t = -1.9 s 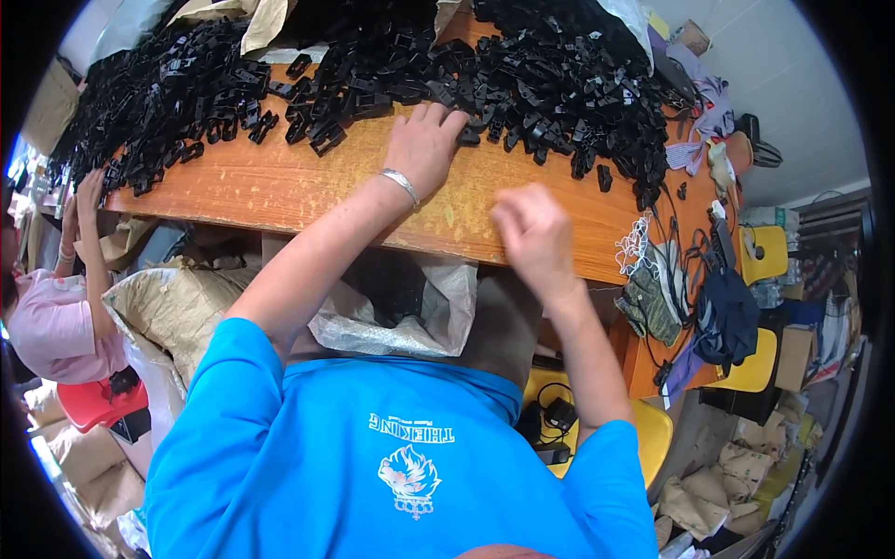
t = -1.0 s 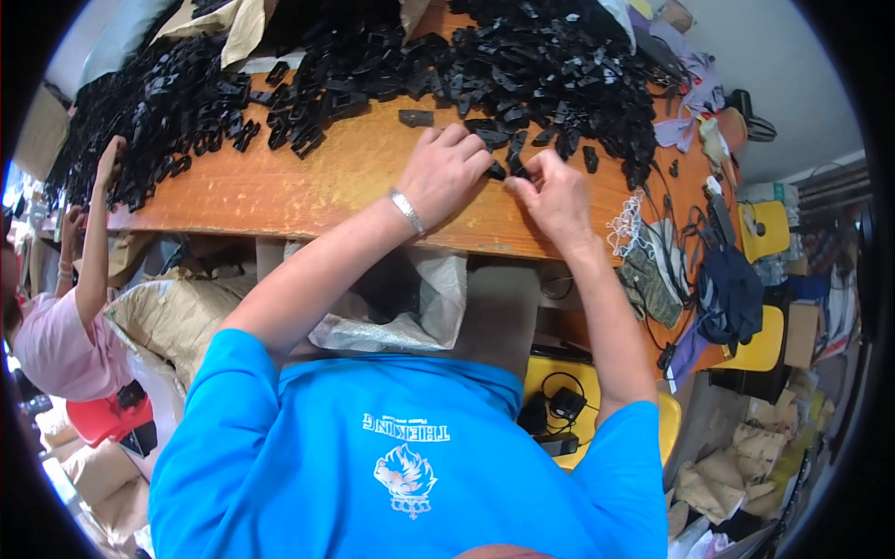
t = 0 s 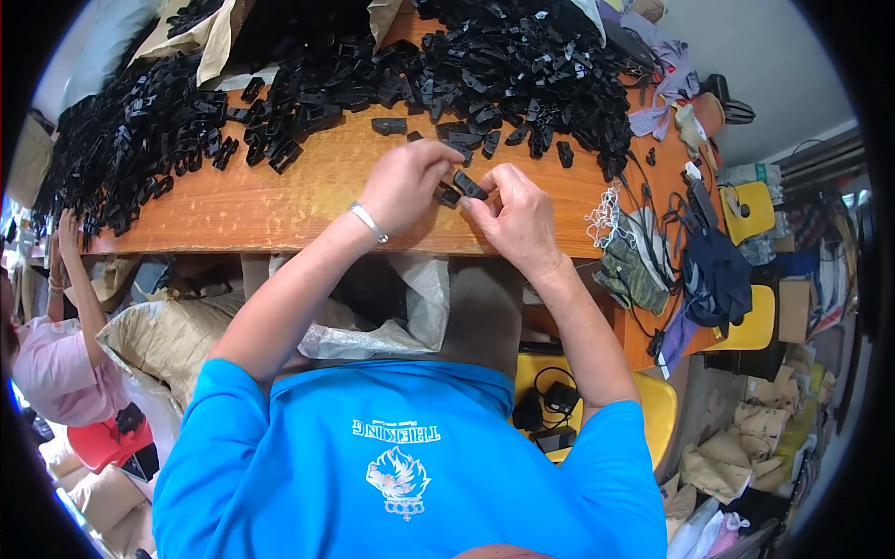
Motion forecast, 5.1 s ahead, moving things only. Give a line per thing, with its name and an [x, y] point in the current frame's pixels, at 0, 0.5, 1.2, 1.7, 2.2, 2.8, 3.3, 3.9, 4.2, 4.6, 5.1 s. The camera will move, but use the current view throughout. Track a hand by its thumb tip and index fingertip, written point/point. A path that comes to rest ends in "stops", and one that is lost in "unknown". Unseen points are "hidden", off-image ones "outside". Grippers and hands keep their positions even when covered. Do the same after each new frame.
black plastic buckle insert: [470, 186] [474, 186] [453, 185] [449, 190] hidden hidden hidden hidden hidden hidden hidden
black plastic buckle frame: hidden hidden hidden hidden hidden [470, 166] [452, 189] [454, 201] [444, 205] [437, 196] [439, 196]
black plastic buckle insert: hidden hidden hidden hidden hidden [491, 151] [496, 178] [493, 184] [478, 188] [450, 198] [452, 195]
left hand: [449, 171]/[456, 166] [466, 184]/[470, 172] [432, 194]/[431, 176] [437, 186]/[433, 180] [413, 180]/[411, 170] [456, 167]/[460, 151] [440, 194]/[457, 180] [452, 201]/[454, 186] [438, 191]/[436, 181] [428, 204]/[432, 178] [430, 204]/[431, 185]
right hand: [468, 203]/[487, 193] [467, 197]/[472, 180] [451, 195]/[454, 175] [451, 200]/[448, 179] [431, 237]/[431, 216] [500, 157]/[495, 140] [503, 186]/[503, 168] [495, 197]/[499, 179] [481, 202]/[486, 181] [452, 213]/[455, 191] [455, 206]/[455, 188]

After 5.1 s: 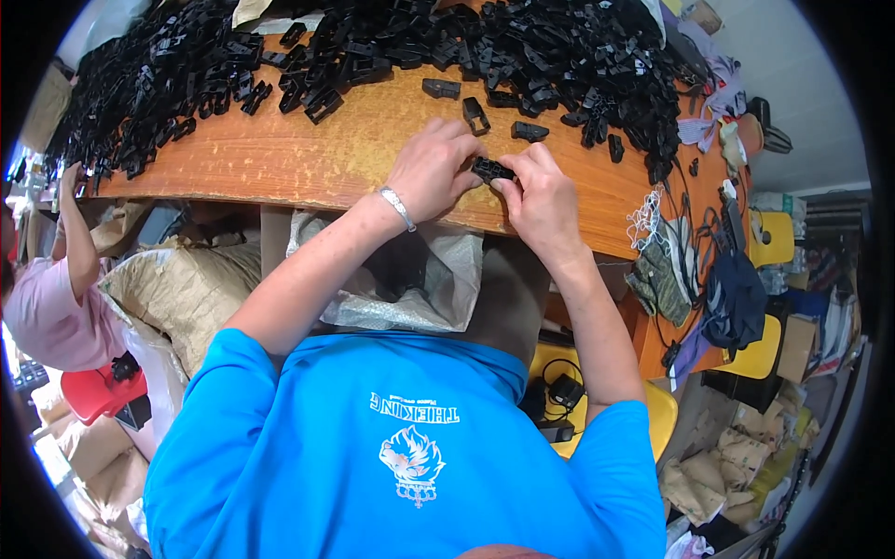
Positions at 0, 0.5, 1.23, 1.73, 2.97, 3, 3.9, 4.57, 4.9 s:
black plastic buckle frame: [475, 115] [475, 115] [476, 100] [495, 151] [498, 164] [497, 168] hidden hidden hidden
black plastic buckle insert: hidden hidden [572, 116] [569, 145] [507, 167] [505, 170] hidden hidden hidden
black plastic buckle frame: [529, 131] [529, 131] [529, 131] [529, 131] [529, 131] [529, 131] [530, 130] [495, 146] [493, 148]
left hand: [473, 176]/[476, 156] [478, 165]/[469, 159] [497, 134]/[483, 120] [472, 155]/[479, 149] [486, 163]/[484, 150] [488, 163]/[484, 152] [525, 135]/[521, 118] [486, 157]/[490, 135] [477, 156]/[478, 137]
right hand: [499, 183]/[502, 163] [491, 187]/[495, 165] [568, 120]/[577, 111] [562, 149]/[577, 140] [497, 178]/[501, 155] [497, 179]/[501, 156] [506, 210]/[509, 197] [547, 155]/[556, 139] [542, 168]/[541, 146]

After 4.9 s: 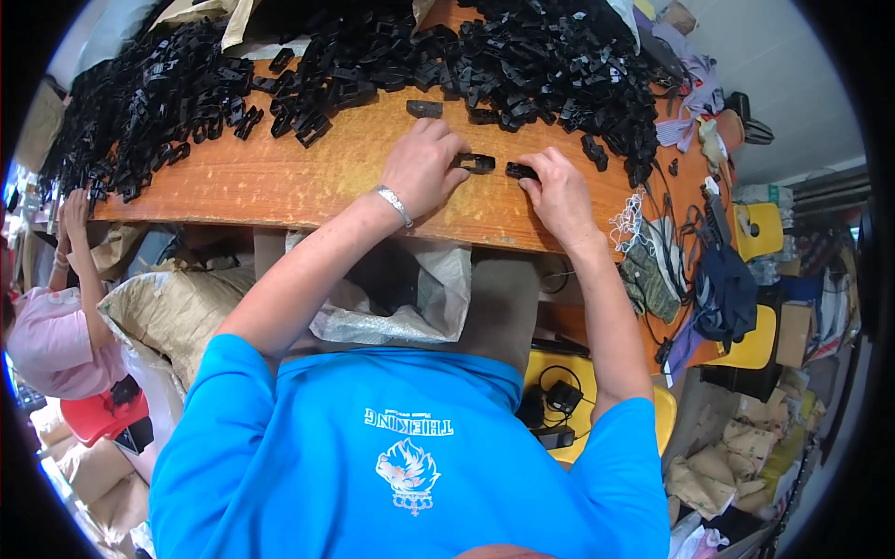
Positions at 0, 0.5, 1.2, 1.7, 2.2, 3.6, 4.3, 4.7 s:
black plastic buckle frame: [475, 164] [471, 163] [436, 226] hidden hidden hidden hidden hidden
black plastic buckle insert: [522, 170] [486, 164] [447, 228] hidden hidden hidden hidden hidden
black plastic buckle insert: [424, 108] [424, 108] [424, 108] [436, 116] [378, 137] stops
black plastic buckle frame: hidden hidden hidden hidden [471, 146] [470, 174] [467, 177] [461, 173]
black plastic buckle insert: hidden hidden hidden [483, 116] hidden [498, 170] [517, 177] [475, 174]
left hand: [461, 172]/[461, 154] [463, 171]/[463, 154] [441, 176]/[433, 173] [431, 128]/[431, 111] [460, 166]/[468, 148] [454, 180]/[462, 161] [448, 184]/[453, 165] [452, 183]/[451, 166]
right hand: [523, 180]/[521, 159] [483, 172]/[486, 156] [449, 239]/[450, 218] [481, 122]/[490, 110] [509, 162]/[515, 159] [497, 184]/[516, 180] [513, 191]/[518, 174] [472, 183]/[475, 162]

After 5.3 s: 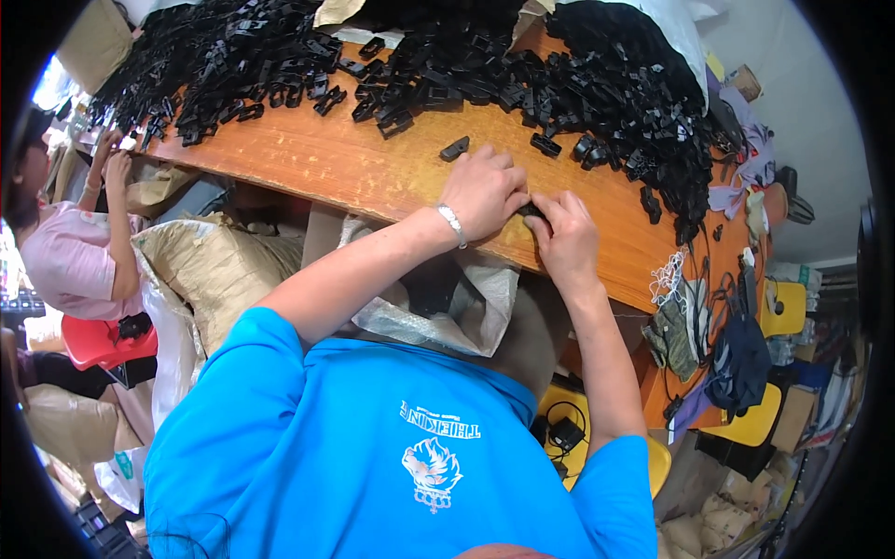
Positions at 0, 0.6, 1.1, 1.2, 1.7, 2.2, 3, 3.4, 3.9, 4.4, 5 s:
black plastic buckle insert: [454, 148] [450, 148] [533, 198] [544, 207] [540, 221] [508, 209] [486, 209] [479, 228] hidden hidden hidden
bunch of black plastic buckle parts: [417, 101] [418, 100] [525, 150] [531, 158] [519, 158] stops
black plastic buckle frame: hidden hidden hidden hidden [496, 191] [482, 205] [477, 212] [471, 226] hidden hidden hidden
black plastic buckle frame: hidden hidden hidden hidden hidden [494, 179] [494, 179] [494, 179] [499, 186] [505, 203] [493, 208]
black plastic buckle insert: hidden hidden hidden hidden hidden hidden hidden hidden hidden [557, 150] [515, 191]
left hand: [514, 193]/[508, 188] [426, 124]/[418, 75] [501, 170]/[511, 126] [514, 184]/[527, 137] [486, 204]/[487, 186] [475, 217]/[479, 194] [469, 210]/[471, 191] [468, 210]/[462, 206] [489, 181]/[489, 170] [494, 204]/[493, 191] [477, 215]/[481, 194]
right hand: [527, 221]/[532, 197] [461, 182]/[456, 165] [524, 209]/[539, 197] [532, 219]/[552, 206] [527, 232]/[550, 219] [506, 221]/[513, 197] [493, 224]/[489, 207] [483, 242]/[482, 222] [569, 190]/[568, 179] [553, 158]/[558, 144] [523, 203]/[527, 186]

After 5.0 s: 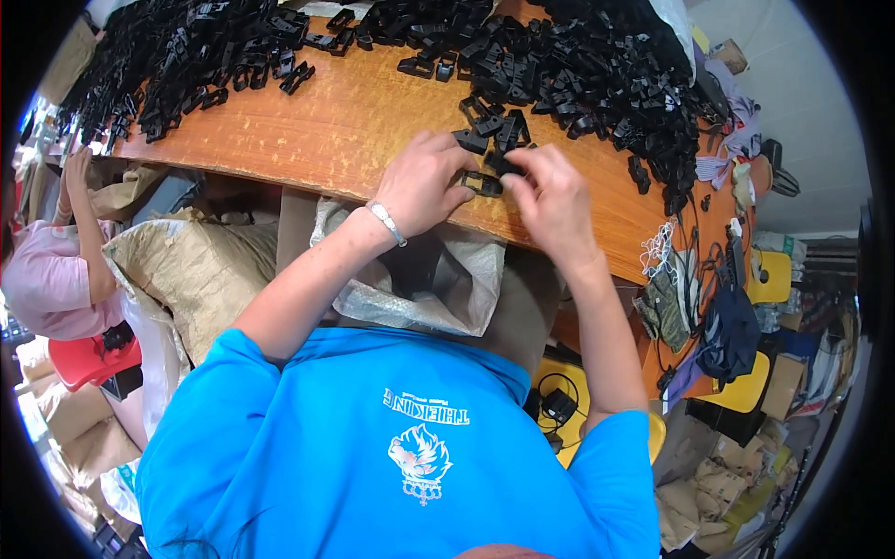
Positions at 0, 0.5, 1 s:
black plastic buckle insert: [503, 165] [491, 189] [482, 197]
right hand: [512, 177]/[516, 159] [498, 199]/[496, 179] [483, 210]/[485, 188]

